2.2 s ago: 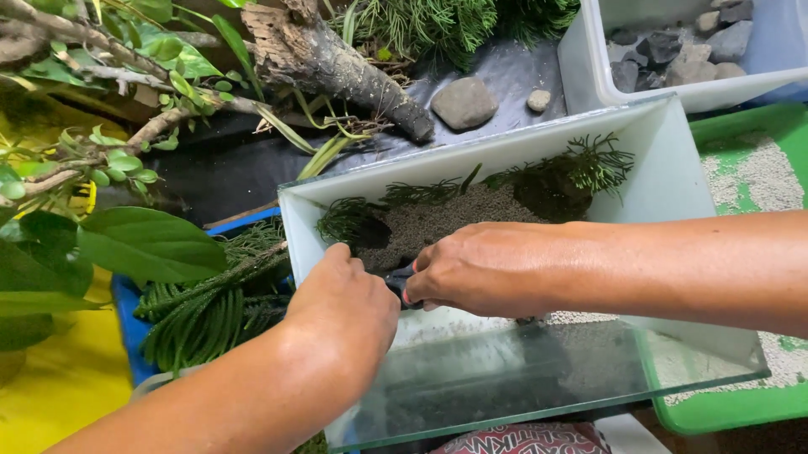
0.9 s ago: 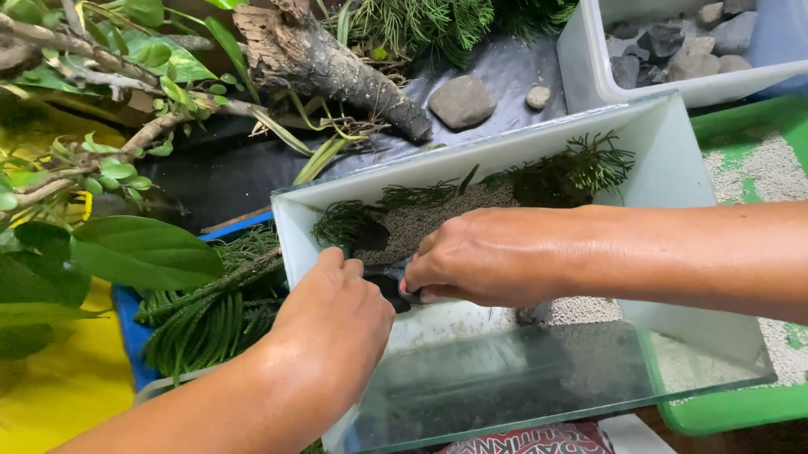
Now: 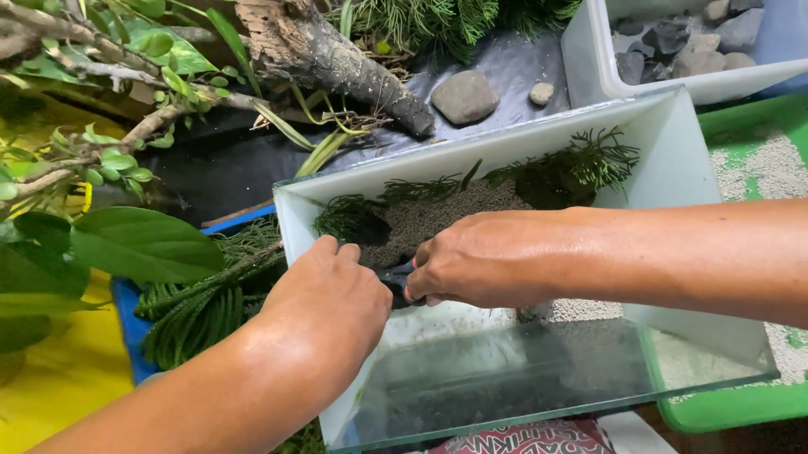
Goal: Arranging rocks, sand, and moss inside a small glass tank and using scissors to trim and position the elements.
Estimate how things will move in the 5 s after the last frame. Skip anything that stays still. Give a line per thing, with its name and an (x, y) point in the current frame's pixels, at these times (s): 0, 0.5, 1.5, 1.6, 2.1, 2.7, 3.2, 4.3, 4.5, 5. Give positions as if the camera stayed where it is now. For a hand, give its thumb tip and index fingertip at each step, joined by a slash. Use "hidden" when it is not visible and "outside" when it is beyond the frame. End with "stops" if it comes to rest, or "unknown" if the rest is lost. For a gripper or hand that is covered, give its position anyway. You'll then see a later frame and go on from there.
left hand: (345, 327)/(358, 330) (347, 321)/(355, 332) (351, 329)/(361, 330) (348, 325)/(359, 333) (331, 318)/(359, 320) (327, 314)/(351, 323) (328, 312)/(355, 319) (337, 303)/(356, 320) stops
right hand: (443, 294)/(431, 302) (424, 297)/(417, 297) (423, 281)/(428, 284) (426, 283)/(428, 284) (447, 290)/(458, 291) (438, 299)/(449, 300) (443, 292)/(429, 299) (436, 286)/(407, 302) (435, 288)/(421, 302) (423, 289)/(422, 296)

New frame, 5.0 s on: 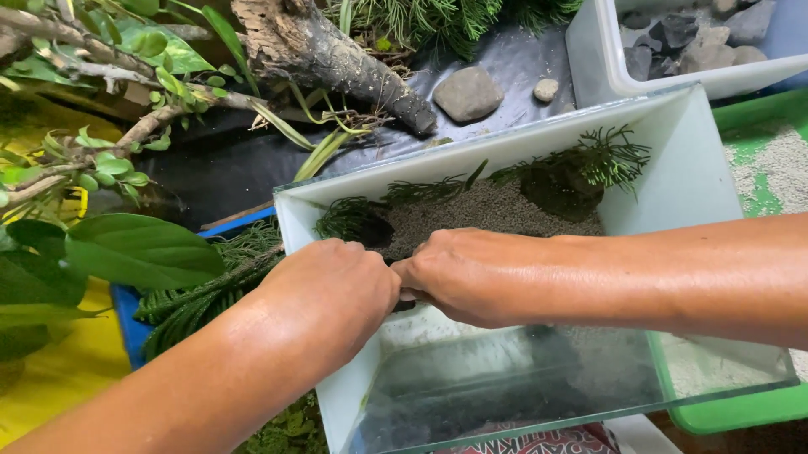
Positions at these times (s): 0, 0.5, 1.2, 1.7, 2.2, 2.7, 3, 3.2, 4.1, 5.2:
black and red scissors: hidden (402, 286) (398, 284) (396, 278) (397, 276) (393, 267) (392, 263) (393, 263) (410, 259) (402, 268)
left hand: (344, 308)/(356, 323) (336, 311)/(354, 334) (368, 347)/(374, 349) (372, 370)/(369, 370) (377, 379)/(363, 372) (392, 382)/(381, 342) (376, 357)/(365, 322) (378, 353)/(373, 307) (361, 356)/(361, 325) (351, 330)/(356, 336)
right hand: (425, 291)/(424, 299) (426, 301)/(414, 313) (410, 286)/(438, 288) (410, 283)/(429, 290) (411, 280)/(428, 291) (409, 271)/(416, 283) (411, 266)/(402, 278) (408, 269)/(402, 278) (466, 282)/(446, 295) (451, 271)/(434, 292)

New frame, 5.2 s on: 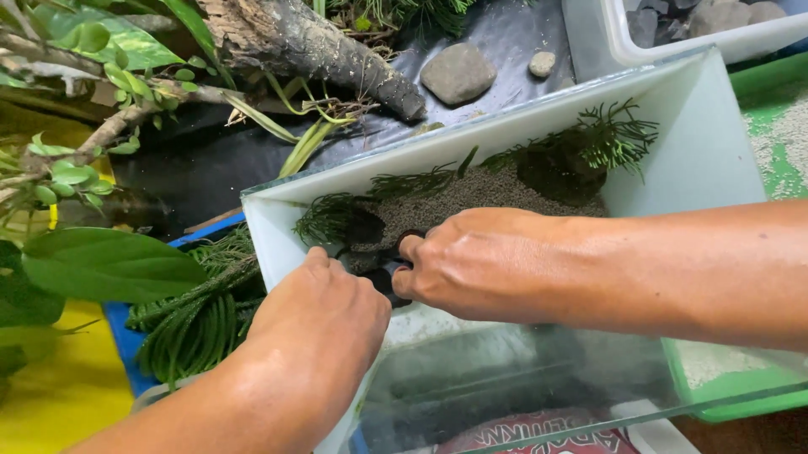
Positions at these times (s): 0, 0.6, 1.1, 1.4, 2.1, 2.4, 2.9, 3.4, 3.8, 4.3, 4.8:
black and red scissors: (394, 266) (394, 261) (388, 258) hidden hidden hidden hidden hidden hidden hidden (390, 250)
left hand: (344, 333)/(350, 339) (346, 329)/(351, 340) (342, 333)/(346, 341) (343, 330)/(348, 337) (348, 328)/(354, 325) (348, 321)/(351, 332) (342, 321)/(351, 332) (346, 320)/(357, 327) (345, 320)/(355, 328) (343, 327)/(350, 328) (343, 372)/(328, 387)
right hand: (446, 268)/(429, 290) (445, 259)/(430, 282) (435, 260)/(419, 279) (418, 263)/(410, 277) (423, 263)/(426, 278) (423, 263)/(428, 277) (422, 267)/(435, 276) (430, 265)/(441, 275) (431, 263)/(441, 276) (450, 269)/(451, 282) (444, 265)/(440, 280)

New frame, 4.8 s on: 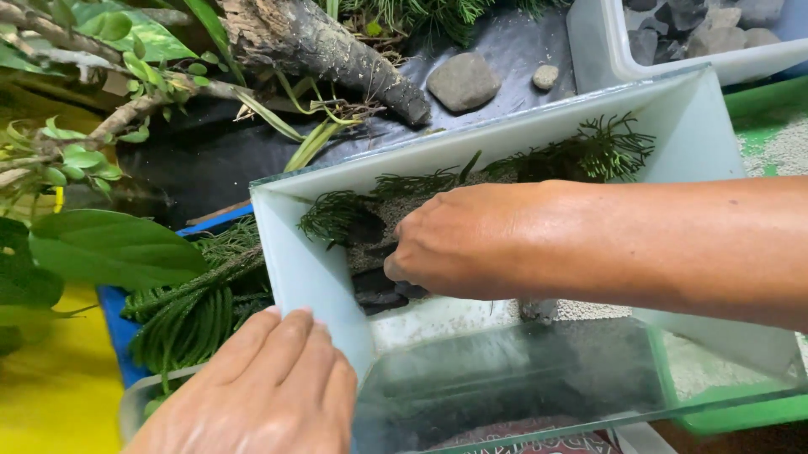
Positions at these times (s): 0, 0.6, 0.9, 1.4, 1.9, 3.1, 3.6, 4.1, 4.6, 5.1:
black and red scissors: (389, 247) (401, 256) (433, 248) outside outside (807, 3) (784, 96) (694, 110) (672, 128) (670, 139)
left hand: (338, 361)/(322, 376) (305, 444)/(311, 391) (242, 415)/(220, 365) (259, 381)/(250, 367) (288, 374)/(262, 352) (225, 394)/(205, 370) (262, 322)/(255, 287) (265, 315)/(268, 280) (269, 340)/(261, 294) (260, 295)/(261, 290)
right hand: (441, 265)/(436, 280) (455, 270)/(439, 289) (519, 284)/(456, 266) outside outside outside/(769, 127) outside outside/(798, 149) outside/(764, 163) (806, 206)/(762, 169)

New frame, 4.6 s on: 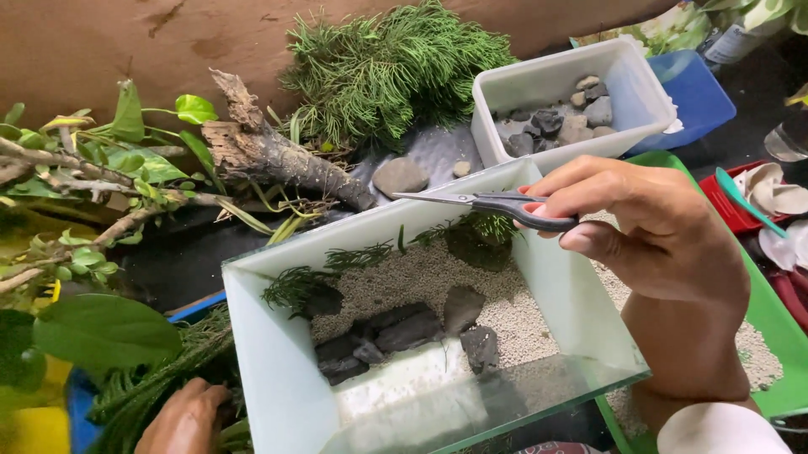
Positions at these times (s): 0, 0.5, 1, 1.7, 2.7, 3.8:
black and red scissors: (490, 203) (487, 209) (484, 213) (476, 222) (462, 244) (509, 256)
left hand: (238, 435)/(231, 387) (229, 381)/(231, 378) (250, 376)/(248, 347) (260, 383)/(266, 354) (250, 409)/(268, 396) outside
right hand: (572, 239)/(545, 218) (567, 241)/(541, 222) (561, 244)/(540, 224) (550, 249)/(528, 230) (530, 257)/(508, 237) (593, 283)/(554, 261)

